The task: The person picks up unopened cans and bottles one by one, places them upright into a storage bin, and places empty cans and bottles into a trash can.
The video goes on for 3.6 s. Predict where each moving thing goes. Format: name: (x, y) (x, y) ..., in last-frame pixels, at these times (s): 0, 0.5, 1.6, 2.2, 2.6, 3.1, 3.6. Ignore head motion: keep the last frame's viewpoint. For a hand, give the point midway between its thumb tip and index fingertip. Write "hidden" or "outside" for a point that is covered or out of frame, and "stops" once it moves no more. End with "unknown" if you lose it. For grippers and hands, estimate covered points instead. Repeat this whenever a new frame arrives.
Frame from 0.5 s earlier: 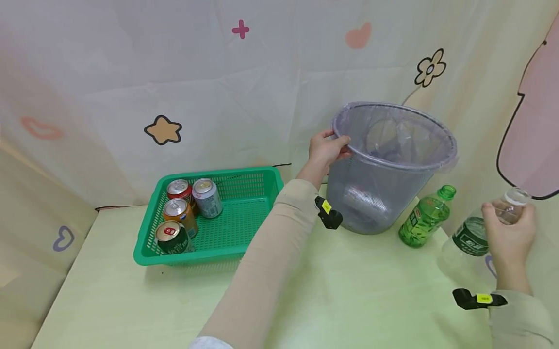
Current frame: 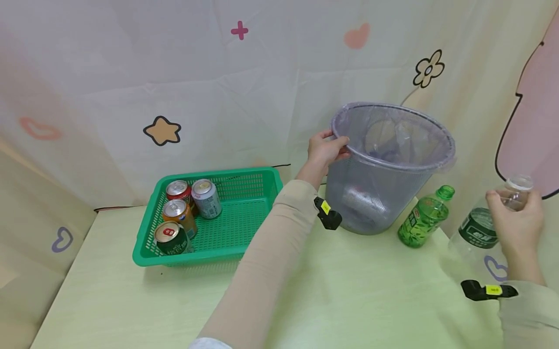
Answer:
clear water bottle with dark green label: (482, 227) (485, 214) (502, 181) (503, 162) (502, 149) (499, 128) (479, 109)
right hand: (485, 190) (486, 176) (498, 137) (489, 115) (486, 102) (477, 83) (455, 74)

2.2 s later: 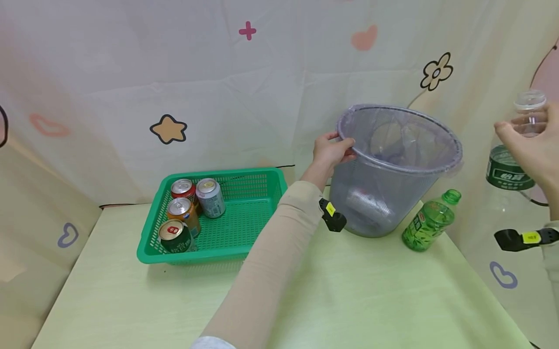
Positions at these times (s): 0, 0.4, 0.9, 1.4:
clear water bottle with dark green label: (512, 167) (512, 153) (508, 132) (488, 113)
right hand: (498, 119) (496, 105) (487, 87) (465, 76)

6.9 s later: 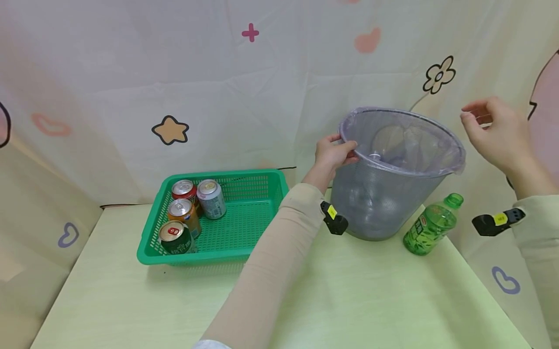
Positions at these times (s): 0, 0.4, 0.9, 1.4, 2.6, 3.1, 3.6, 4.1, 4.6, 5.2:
right hand: (454, 116) (458, 123) (464, 136) (461, 149) (451, 178) (447, 191) (441, 200) (440, 204) (435, 206) (431, 207)

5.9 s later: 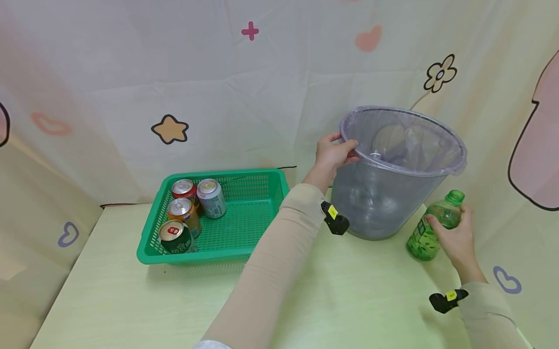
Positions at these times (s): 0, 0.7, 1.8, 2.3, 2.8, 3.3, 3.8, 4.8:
green plastic tea bottle: (434, 227) (446, 224) (462, 215) (469, 206) (481, 196) (491, 185) (503, 174) (524, 141)
right hand: (433, 206) (444, 201) (458, 191) (464, 183) (476, 173) (485, 161) (493, 151) (514, 115)

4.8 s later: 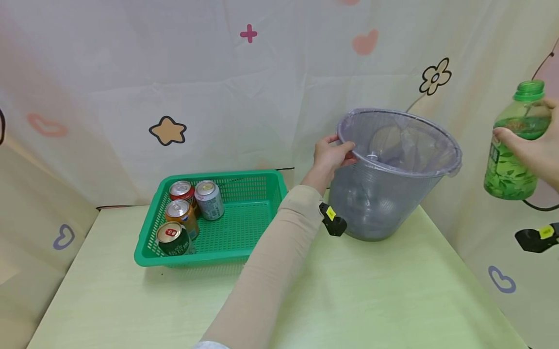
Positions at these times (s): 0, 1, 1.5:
green plastic tea bottle: (517, 143) (516, 122) (501, 104)
right hand: (507, 118) (500, 97) (487, 84)

